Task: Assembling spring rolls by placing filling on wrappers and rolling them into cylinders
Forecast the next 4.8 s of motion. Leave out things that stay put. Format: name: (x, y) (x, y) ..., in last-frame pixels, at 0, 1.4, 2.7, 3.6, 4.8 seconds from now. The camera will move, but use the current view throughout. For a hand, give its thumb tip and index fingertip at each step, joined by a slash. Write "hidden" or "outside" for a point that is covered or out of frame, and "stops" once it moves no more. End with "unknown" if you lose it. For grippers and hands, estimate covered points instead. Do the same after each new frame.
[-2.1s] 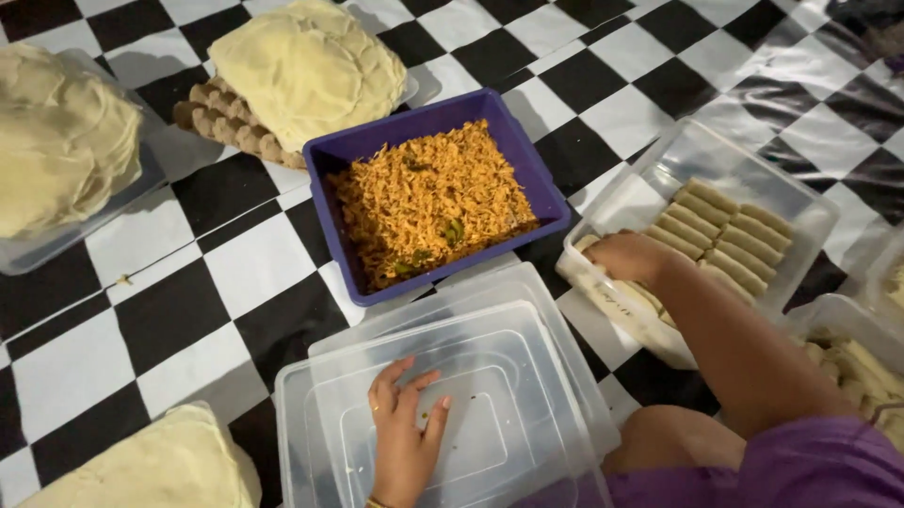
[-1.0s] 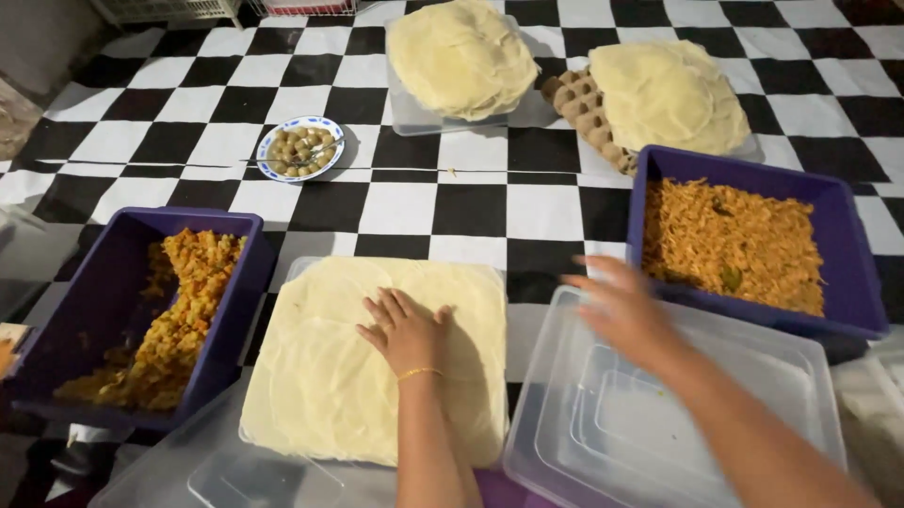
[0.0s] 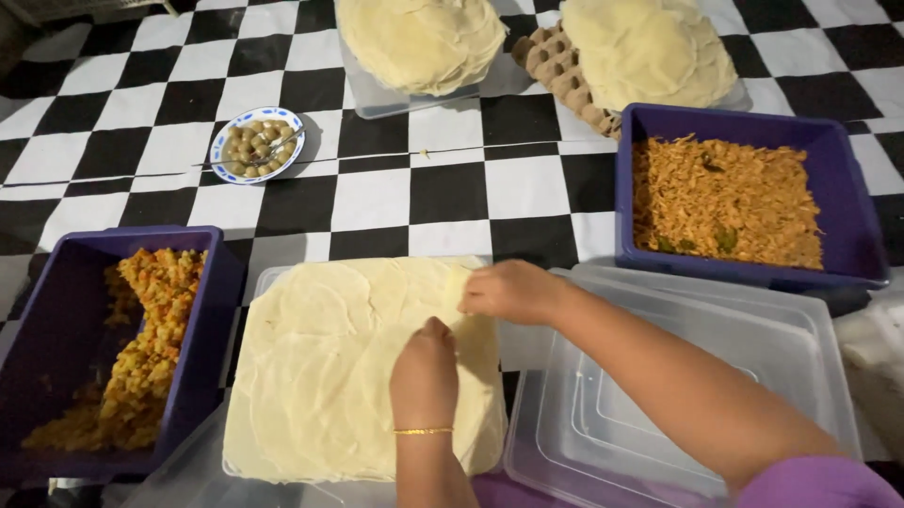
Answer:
thin pale spring roll wrapper: (449, 303) outside (691, 435) (701, 439) (701, 439)
left hand: (441, 339)/(441, 349) outside (618, 424)/(653, 415) (612, 345)/(623, 335) (622, 346)/(635, 342)
right hand: (483, 299)/(467, 307) outside outside/(689, 484) (691, 223)/(683, 216) (723, 207)/(734, 199)

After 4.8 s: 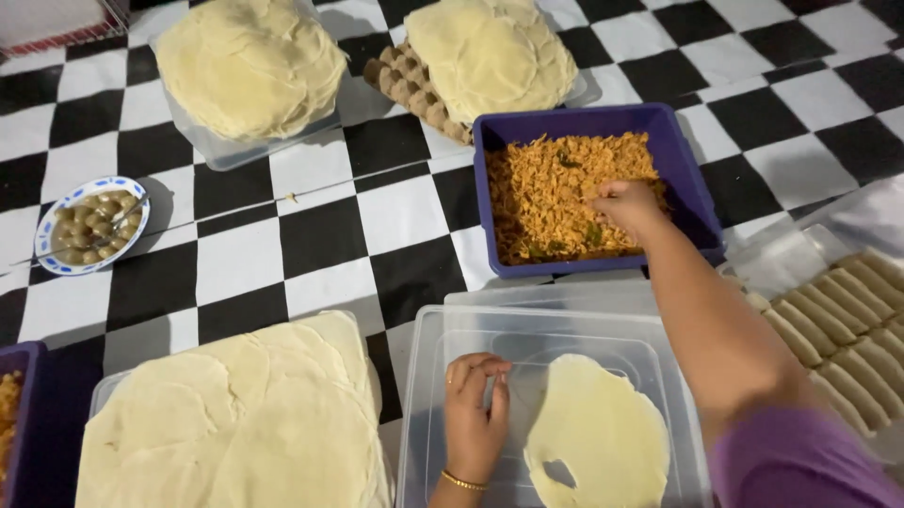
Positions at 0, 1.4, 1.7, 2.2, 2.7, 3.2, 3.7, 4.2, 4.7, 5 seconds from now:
thin pale spring roll wrapper: (596, 437) (596, 437) (596, 437) (596, 437) (596, 437) (596, 437) (596, 437) (582, 433) (578, 416) (583, 423)
portion of orange shredded filling: (599, 206) (605, 433) (609, 439) (596, 445) (602, 447) (599, 460) (593, 459) (594, 459) hidden hidden
left hand: (497, 376)/(509, 369) (593, 456)/(590, 423) (597, 456)/(588, 435) (571, 444)/(563, 431) (576, 458)/(572, 431) (571, 466)/(569, 448) (577, 481)/(572, 461) outside/(576, 498) (548, 454)/(544, 450) (540, 503)/(533, 491)
right hand: (588, 202)/(598, 192) (628, 456)/(619, 424) (624, 451)/(620, 433) (627, 456)/(624, 444) (613, 477)/(600, 436) (612, 500)/(593, 446) (605, 494)/(595, 467) outside (612, 471)/(597, 464) (607, 501)/(577, 478)

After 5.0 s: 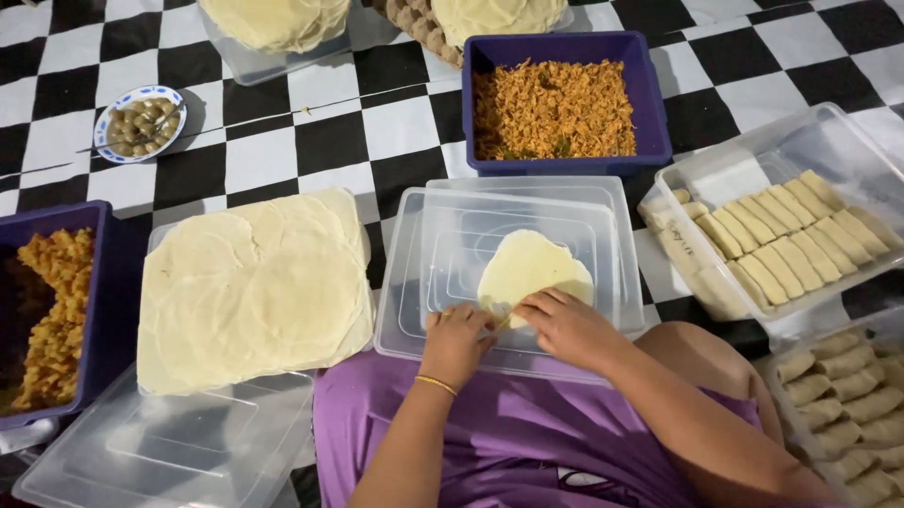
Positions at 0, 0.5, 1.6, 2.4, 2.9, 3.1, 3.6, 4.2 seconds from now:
thin pale spring roll wrapper: (533, 282) (533, 280) (529, 280) (533, 273) (527, 261) (530, 261) (526, 246) (530, 232)
left hand: (492, 339)/(488, 330) (522, 319)/(523, 314) (497, 306)/(503, 292) (534, 311)/(529, 286) (506, 277)/(504, 273) (519, 294)/(516, 278) (524, 269)/(516, 253) (504, 232)/(510, 223)
right hand: (540, 329)/(520, 314) (569, 305)/(550, 276) (561, 315)/(564, 317) (549, 310)/(543, 295) (549, 282)/(546, 278) (554, 284)/(550, 273) (548, 274)/(537, 260) (547, 229)/(539, 229)

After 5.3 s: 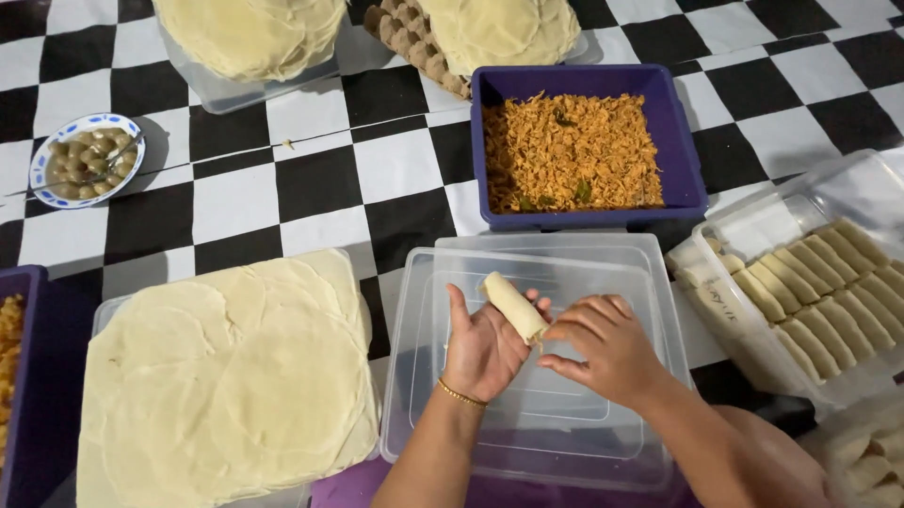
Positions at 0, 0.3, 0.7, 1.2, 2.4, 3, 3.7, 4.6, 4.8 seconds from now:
thin pale spring roll wrapper: (513, 308) (500, 301) (503, 293) (710, 239) hidden hidden hidden hidden hidden
thin pale spring roll wrapper: hidden hidden hidden hidden hidden hidden (312, 346) (469, 402) (562, 457)
left hand: (446, 288)/(515, 289) (429, 287)/(499, 283) (440, 301)/(493, 264) (504, 325)/(521, 288) (432, 288)/(415, 263) (299, 348)/(259, 339) (270, 371)/(287, 370) (412, 459)/(418, 461) (509, 456)/(500, 448)
right hand: (537, 359)/(545, 336) (564, 325)/(560, 326) (579, 220)/(565, 202) (711, 240)/(703, 217) (702, 306)/(680, 282) (373, 318)/(355, 315) (313, 331)/(304, 328) (506, 405)/(487, 406) (599, 427)/(590, 442)

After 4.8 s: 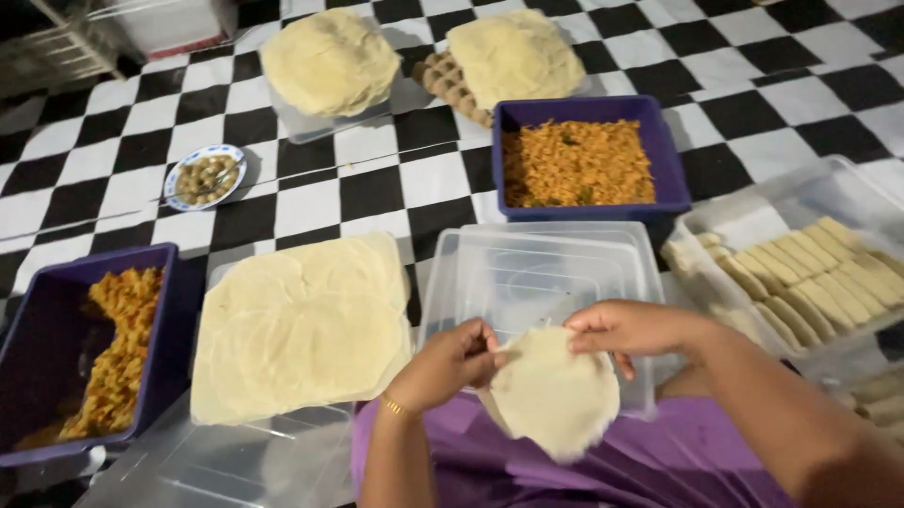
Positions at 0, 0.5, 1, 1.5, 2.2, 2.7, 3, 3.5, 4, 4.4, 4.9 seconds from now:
thin pale spring roll wrapper: (551, 391) (569, 288) (571, 334) stops
portion of orange shredded filling: hidden hidden hidden hidden (642, 179) (594, 280) (574, 319) (574, 331) (574, 341) (575, 347) (589, 345)
left hand: (500, 362)/(494, 359) (537, 312)/(534, 312) (520, 364)/(525, 324) (514, 287)/(516, 275) (513, 284)/(514, 277) (515, 282)/(518, 275) (540, 305)/(540, 295) (562, 332)/(557, 325) (564, 347)/(551, 327) (569, 348)/(559, 337) (573, 351)/(570, 344)
right hand: (570, 346)/(565, 361) (603, 327)/(603, 327) (600, 346)/(594, 327) (638, 186)/(638, 180) (635, 167)/(641, 161) (597, 269)/(593, 262) (581, 311)/(581, 302) (576, 324)/(575, 312) (576, 350)/(573, 322) (586, 347)/(597, 345) (602, 331)/(609, 332)

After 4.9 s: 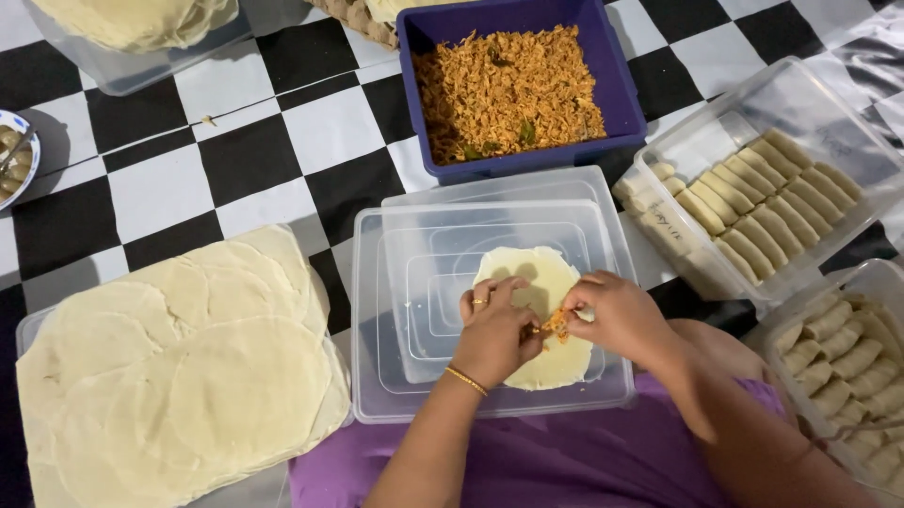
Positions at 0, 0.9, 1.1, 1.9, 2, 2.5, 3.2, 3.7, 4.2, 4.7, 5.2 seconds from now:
thin pale spring roll wrapper: (534, 319) (534, 319) (534, 319) (534, 319) (534, 319) (534, 319) (534, 319) (521, 314) (509, 293) (518, 296) (522, 293)
portion of orange shredded filling: (554, 326) (535, 330) (541, 332) (542, 331) (541, 328) (535, 331) (535, 327) (526, 329) hidden hidden hidden
left hand: (539, 340)/(534, 330) (517, 346)/(514, 331) (523, 347)/(516, 332) (520, 344)/(514, 341) (520, 345)/(516, 342) (526, 358)/(507, 318) (529, 347)/(525, 337) (499, 347)/(495, 340) (483, 331)/(481, 323) (491, 367)/(481, 349) (512, 345)/(505, 337)
right hand: (570, 314)/(578, 315) (548, 339)/(544, 322) (553, 314)/(540, 309) (565, 346)/(573, 330) (571, 340)/(579, 333) (544, 321)/(530, 282) (548, 338)/(545, 333) (553, 390)/(563, 384) (531, 307)/(535, 305) (511, 356)/(506, 333) (580, 339)/(572, 307)

